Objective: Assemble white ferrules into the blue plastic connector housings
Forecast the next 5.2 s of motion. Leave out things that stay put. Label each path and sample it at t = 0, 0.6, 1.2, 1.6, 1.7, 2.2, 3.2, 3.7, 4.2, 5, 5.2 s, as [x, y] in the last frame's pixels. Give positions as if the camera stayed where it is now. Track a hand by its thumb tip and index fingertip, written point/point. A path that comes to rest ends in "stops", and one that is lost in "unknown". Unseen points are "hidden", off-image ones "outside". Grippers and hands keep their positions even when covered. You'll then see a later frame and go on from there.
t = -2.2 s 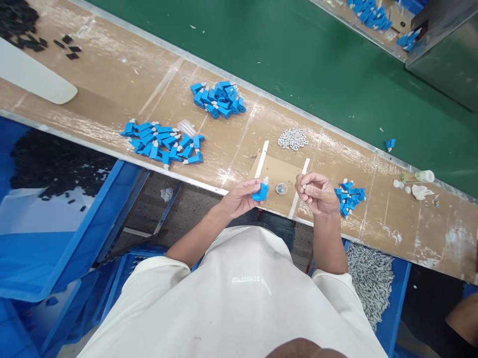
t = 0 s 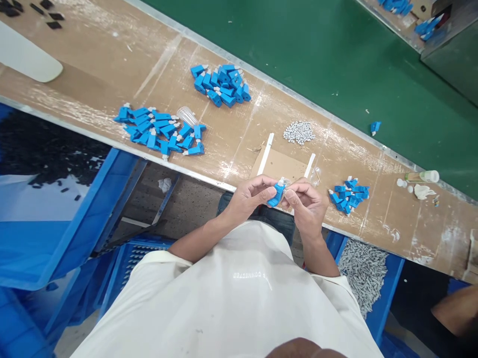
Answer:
blue connector housing: [276, 195] [277, 195] [282, 199] [254, 161] hidden hidden hidden hidden hidden hidden hidden
blue connector housing: [376, 127] [376, 127] [376, 127] [376, 127] [376, 127] [376, 127] [303, 200] [276, 171] [276, 169] [268, 169] [266, 169]
thin applicator stick: hidden hidden hidden [320, 172] hidden hidden hidden hidden [292, 180] stops
left hand: [277, 190]/[279, 189] [280, 189]/[278, 191] [286, 192]/[282, 196] [256, 147]/[251, 154] [208, 84]/[203, 92] [208, 54]/[205, 68] [293, 193]/[292, 192] [266, 173]/[264, 167] [267, 171]/[263, 169] [263, 169]/[259, 167] [262, 169]/[259, 168]
right hand: [286, 191]/[285, 193] [285, 191]/[289, 191] [291, 194]/[285, 187] [304, 188]/[298, 174] [325, 190]/[319, 181] [352, 127]/[357, 127] [312, 186]/[315, 171] [326, 180]/[324, 179] [297, 186]/[294, 182] [288, 180]/[287, 182] [290, 180]/[288, 182]

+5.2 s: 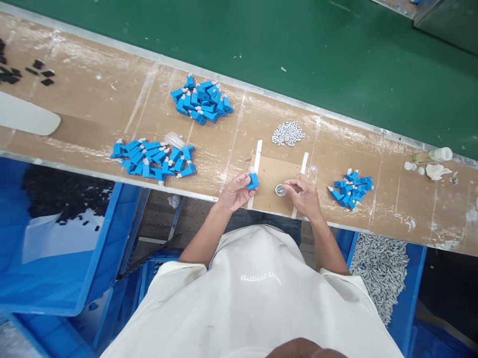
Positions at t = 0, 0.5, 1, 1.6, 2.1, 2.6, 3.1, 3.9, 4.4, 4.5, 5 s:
blue connector housing: [252, 181] [254, 181] [275, 196] [279, 200] [280, 200] [278, 200] [258, 189] [263, 189] stops
thin applicator stick: [283, 185] [285, 188] [297, 191] [294, 197] [292, 196] [290, 198] [288, 182] hidden hidden hidden hidden
left hand: [254, 178]/[251, 177] [255, 176]/[253, 177] [277, 191]/[273, 195] [280, 194]/[277, 199] [281, 194]/[277, 199] [279, 194]/[275, 198] [257, 184]/[257, 186] stops
right hand: [284, 184]/[283, 186] [285, 186]/[285, 190] [308, 187]/[306, 187] [306, 198]/[302, 198] [301, 199]/[294, 198] [301, 201]/[295, 198] [293, 186]/[288, 183] [287, 145]/[284, 148] [288, 144]/[286, 148] [289, 144]/[287, 148] [292, 161]/[293, 159]

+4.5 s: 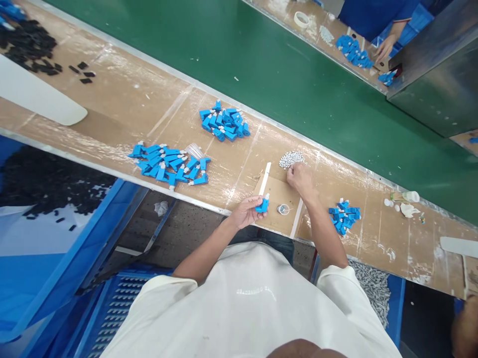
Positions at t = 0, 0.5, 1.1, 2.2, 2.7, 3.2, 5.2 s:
blue connector housing: [263, 206] [261, 206] [261, 207] [279, 213] [281, 216] [280, 212] hidden
small white ferrule: hidden [299, 193] [299, 192] [289, 213] hidden hidden hidden
left hand: [264, 201]/[264, 204] [263, 201]/[262, 201] [262, 202]/[262, 202] [279, 207]/[280, 210] [282, 211]/[282, 210] [281, 209]/[281, 207] [223, 213]/[249, 202]
right hand: [292, 170]/[289, 173] [299, 186]/[297, 184] [302, 190]/[302, 188] [293, 211]/[291, 210] [289, 213]/[290, 212] [284, 211]/[288, 211] [365, 213]/[363, 213]

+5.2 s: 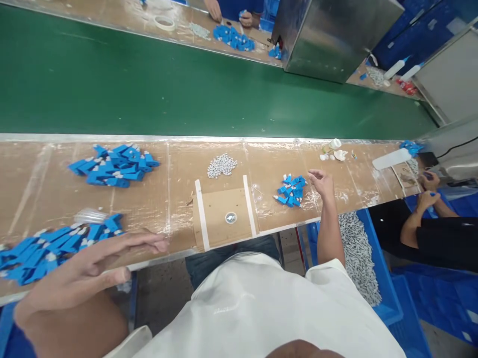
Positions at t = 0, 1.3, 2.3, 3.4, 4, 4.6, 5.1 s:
blue connector housing: hidden [213, 217] [194, 224] [197, 226] [217, 231] stops
thin applicator stick: hidden hidden [231, 209] [233, 208] [227, 220] [223, 222] [224, 225]
left hand: [126, 268]/[154, 238] [211, 217]/[219, 208] [191, 221]/[197, 217] [195, 219]/[200, 219] [214, 226]/[221, 226] [212, 227]/[218, 229] [214, 227]/[220, 230]
right hand: [306, 173]/[307, 174] [249, 197]/[251, 191] [233, 210]/[232, 212] [232, 205]/[238, 208] [235, 216]/[234, 215] [228, 222]/[226, 221] [230, 226]/[223, 228]

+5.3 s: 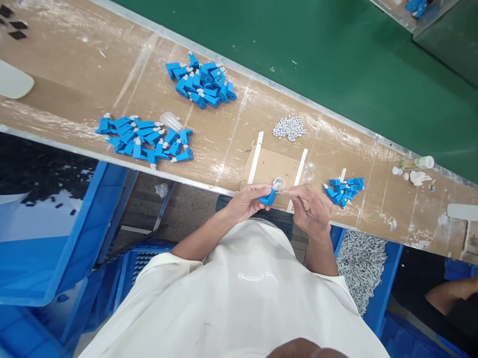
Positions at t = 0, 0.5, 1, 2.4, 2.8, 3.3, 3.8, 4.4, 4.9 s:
blue connector housing: [269, 197] [260, 190] [253, 181] [259, 181] [270, 186] [275, 195] stops
thin applicator stick: [285, 193] [288, 183] [300, 160] hidden hidden hidden hidden hidden hidden
small white ferrule: hidden hidden hidden [290, 157] [288, 183] [284, 194] hidden hidden hidden
left hand: [272, 190]/[269, 197] [262, 184]/[267, 185] [255, 178]/[263, 176] [258, 177]/[262, 179] [272, 180]/[276, 182] [274, 189]/[277, 188] [274, 193]/[280, 191] [276, 195]/[280, 192] [279, 195]/[281, 193]
right hand: [287, 197]/[282, 195] [295, 184]/[290, 184] [303, 164]/[301, 161] [290, 150]/[291, 149] [291, 183]/[289, 179] [286, 193]/[286, 193] [286, 197]/[286, 196] [281, 197]/[281, 198] [279, 195]/[284, 198]

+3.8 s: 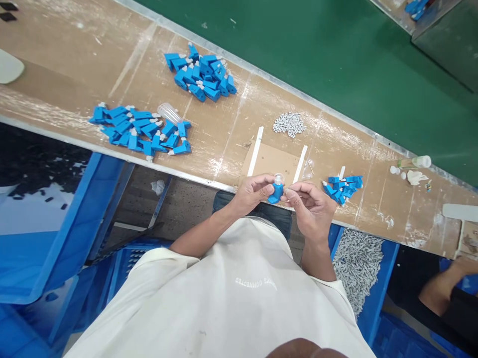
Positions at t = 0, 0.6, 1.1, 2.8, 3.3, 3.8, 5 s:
blue connector housing: [276, 193] [277, 192] [277, 193] [271, 199] [250, 155] hidden hidden
left hand: [275, 186]/[280, 186] [276, 188]/[280, 186] [279, 189]/[281, 187] [273, 197]/[281, 199] [252, 142]/[250, 146] [218, 70]/[219, 78] [331, 198]/[330, 208]
right hand: [287, 191]/[286, 190] [282, 190]/[281, 192] [279, 189]/[284, 192] [304, 208]/[295, 196] [311, 201]/[302, 195] [334, 200]/[330, 196] [366, 190]/[356, 188]

